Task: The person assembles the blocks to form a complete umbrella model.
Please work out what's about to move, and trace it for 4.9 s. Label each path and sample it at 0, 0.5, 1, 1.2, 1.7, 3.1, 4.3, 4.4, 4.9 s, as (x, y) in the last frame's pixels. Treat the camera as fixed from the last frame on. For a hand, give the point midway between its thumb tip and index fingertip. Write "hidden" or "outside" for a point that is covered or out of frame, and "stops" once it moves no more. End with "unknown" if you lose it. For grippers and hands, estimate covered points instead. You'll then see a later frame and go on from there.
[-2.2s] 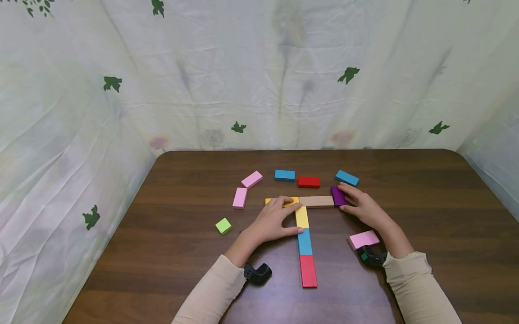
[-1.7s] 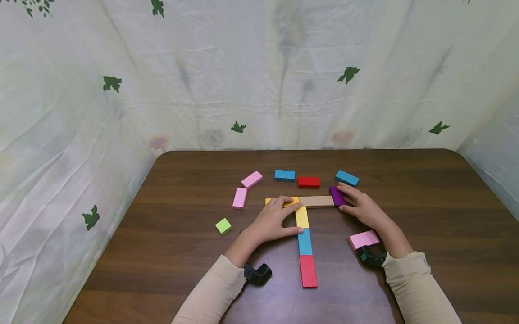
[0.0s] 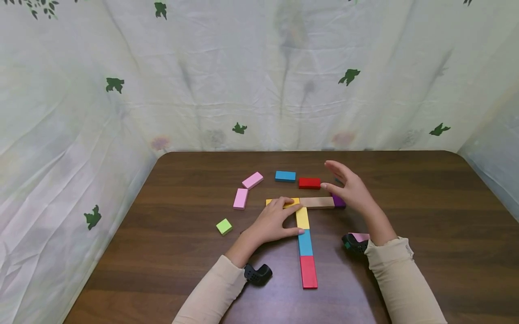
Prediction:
small red block: (310, 183) (310, 183) (309, 183) (309, 183) (310, 179) (324, 177) (326, 179) stops
right hand: (315, 173) (306, 172) (303, 179) (302, 180) (304, 177) (319, 176) (322, 176) stops

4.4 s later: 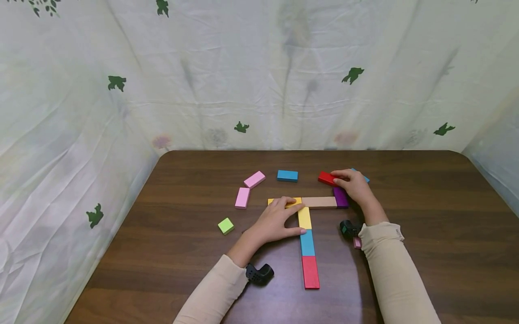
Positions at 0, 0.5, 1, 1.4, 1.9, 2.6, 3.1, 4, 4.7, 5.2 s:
small blue block: (365, 178) (365, 178) (365, 178) (365, 178) (365, 178) (365, 178) (357, 178) (353, 171) (336, 164) (323, 164)
right hand: (325, 176) (326, 176) (326, 177) (328, 173) (335, 165) (349, 171) (352, 177) (348, 172) (331, 166) (319, 165)

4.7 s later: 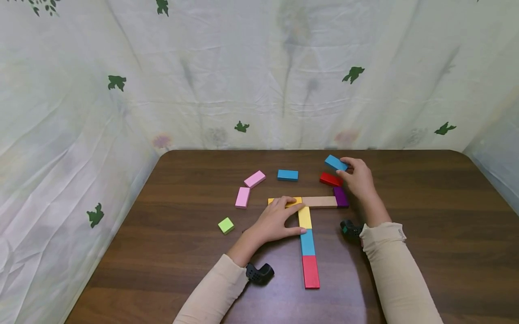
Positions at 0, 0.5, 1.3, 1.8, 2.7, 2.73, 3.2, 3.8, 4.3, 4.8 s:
small blue block: (337, 164) (324, 163) (313, 167) (312, 169) stops
right hand: (332, 166) (319, 164) (309, 167) (307, 169) (306, 170) (306, 170) (306, 170) (306, 171) (308, 164) (311, 160)

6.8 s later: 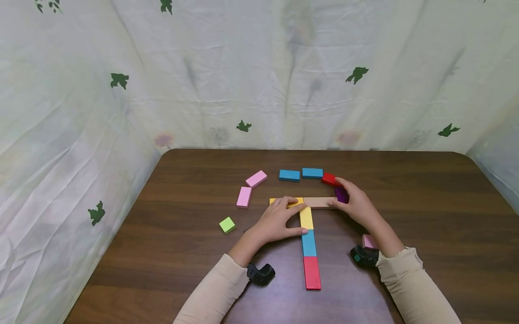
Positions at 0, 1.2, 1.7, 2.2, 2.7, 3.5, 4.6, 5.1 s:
small pink block: (244, 197) (244, 197) (244, 197) (244, 197) (244, 197) (245, 196) (262, 193) (262, 197)

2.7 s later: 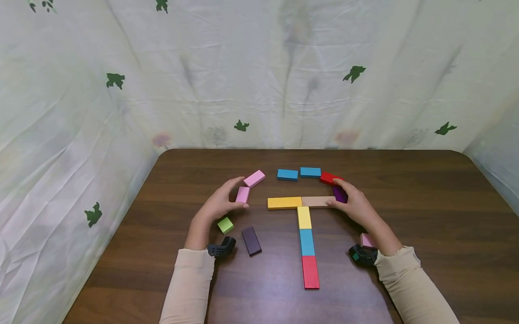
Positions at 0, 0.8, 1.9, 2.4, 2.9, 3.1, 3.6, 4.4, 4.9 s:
small pink block: (242, 196) (242, 196) (259, 193) (260, 197) stops
left hand: (239, 192) (236, 195) (253, 194) (255, 197) (256, 198) unknown

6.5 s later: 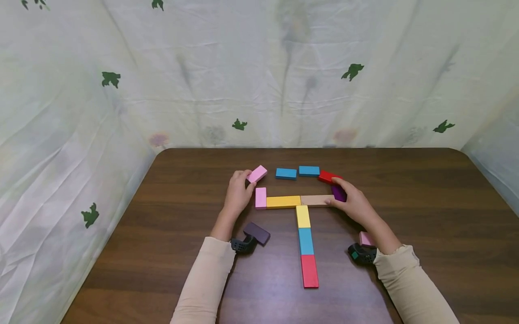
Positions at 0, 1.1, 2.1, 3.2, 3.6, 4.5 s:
left hand: (246, 177) (254, 177) (255, 179) (252, 195) (252, 196) (255, 180)

